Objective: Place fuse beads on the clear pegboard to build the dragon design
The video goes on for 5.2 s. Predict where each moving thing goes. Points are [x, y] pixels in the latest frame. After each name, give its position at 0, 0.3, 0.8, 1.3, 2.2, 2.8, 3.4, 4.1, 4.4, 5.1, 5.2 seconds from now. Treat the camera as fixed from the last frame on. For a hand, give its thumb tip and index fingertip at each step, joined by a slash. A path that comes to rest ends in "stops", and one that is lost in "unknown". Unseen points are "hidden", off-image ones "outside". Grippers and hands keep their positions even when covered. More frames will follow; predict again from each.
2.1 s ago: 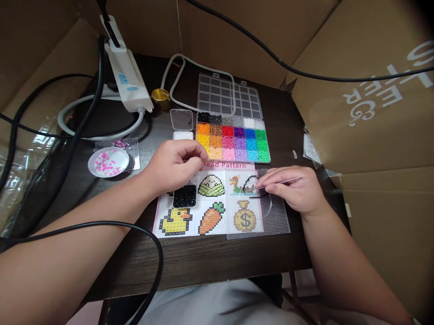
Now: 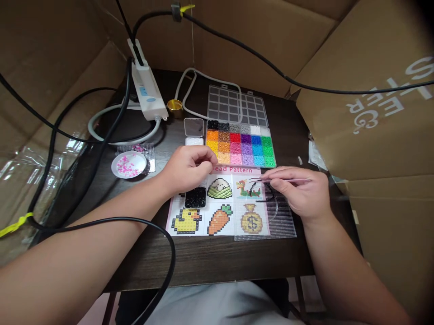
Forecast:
pink tweezers: [283, 180] [280, 205] [233, 206] [228, 205] [266, 197] [290, 185] [284, 188] [283, 191] [283, 191] [287, 189] [287, 187]
right hand: [268, 180]/[266, 180] [252, 201]/[247, 200] [218, 203]/[209, 208] [214, 203]/[204, 205] [247, 193]/[242, 193] [278, 185]/[278, 185] [270, 190]/[267, 190] [267, 193]/[265, 193] [266, 194]/[263, 193] [271, 189]/[269, 190] [274, 187]/[271, 187]

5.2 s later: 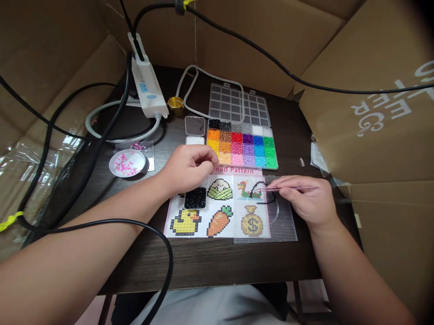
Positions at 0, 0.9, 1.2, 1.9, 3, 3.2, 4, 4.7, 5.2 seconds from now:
pink tweezers: [290, 189] [295, 180] [297, 179] [296, 177] [299, 174] [306, 170] stops
right hand: [276, 189]/[273, 189] [283, 181]/[284, 178] [286, 180]/[287, 178] [284, 174]/[282, 173] [296, 169]/[290, 170] [308, 165]/[300, 168] [304, 165]/[295, 167] stops

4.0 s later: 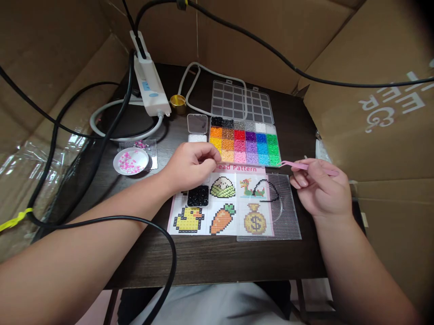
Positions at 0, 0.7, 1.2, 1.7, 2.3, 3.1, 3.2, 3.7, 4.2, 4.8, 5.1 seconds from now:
pink tweezers: [309, 167] [309, 167] [307, 167] [307, 167] [308, 166] [309, 167] [310, 166] [309, 166] [308, 166] [252, 202] [238, 207]
right hand: [308, 162]/[300, 165] [308, 163]/[299, 165] [305, 164]/[296, 166] [306, 163]/[297, 165] [310, 162]/[300, 163] [307, 162]/[301, 164] [307, 162]/[301, 163] [307, 162]/[302, 163] [303, 162]/[298, 165] [236, 203]/[230, 204] [221, 205]/[215, 207]

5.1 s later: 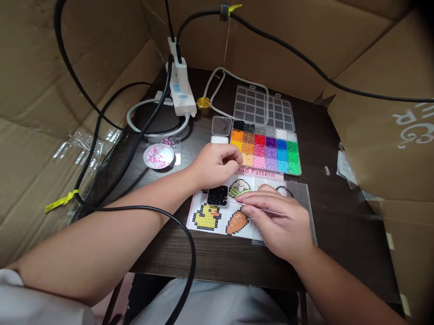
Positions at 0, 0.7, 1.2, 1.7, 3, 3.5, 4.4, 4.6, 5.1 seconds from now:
pink tweezers: [260, 209] [252, 208] [251, 208] [256, 205] [309, 219] [308, 219] [311, 218] [317, 223] [255, 221]
right hand: [243, 205]/[238, 206] [240, 207]/[232, 207] [239, 206]/[231, 207] [243, 202]/[235, 204] [293, 212]/[287, 208] [291, 211]/[287, 205] [293, 212]/[291, 207] [299, 217]/[300, 211] [242, 215]/[236, 212]

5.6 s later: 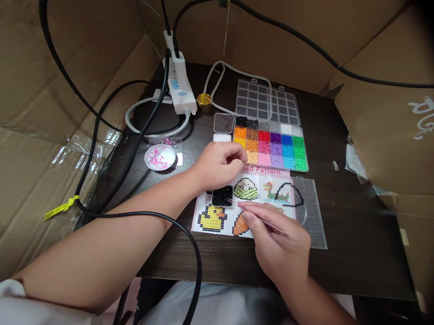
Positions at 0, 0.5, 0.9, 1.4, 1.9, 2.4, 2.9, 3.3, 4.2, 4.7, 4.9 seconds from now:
pink tweezers: [258, 218] [261, 218] [317, 225] [323, 222] [317, 220] [325, 227] [256, 220] [260, 222] [267, 220] [330, 219] [322, 219]
right hand: [247, 211]/[239, 209] [248, 211]/[240, 207] [294, 215]/[294, 206] [304, 212]/[300, 206] [300, 212]/[295, 205] [303, 218]/[303, 209] [246, 213]/[239, 211] [250, 214]/[243, 214] [255, 214]/[248, 211] [315, 208]/[312, 203] [308, 209]/[303, 204]

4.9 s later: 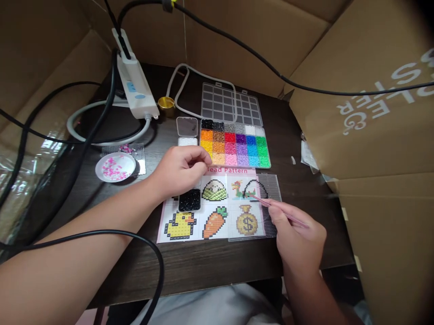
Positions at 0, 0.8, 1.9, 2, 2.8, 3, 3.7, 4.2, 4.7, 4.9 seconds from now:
pink tweezers: [281, 213] [277, 214] [278, 213] [278, 213] [281, 214] [280, 217] [223, 226] stops
right hand: [270, 205]/[266, 201] [264, 208]/[260, 203] [267, 207]/[262, 202] [266, 206]/[260, 202] [266, 208]/[264, 203] [267, 209]/[265, 205] [211, 221]/[203, 220] [212, 218]/[203, 219] stops

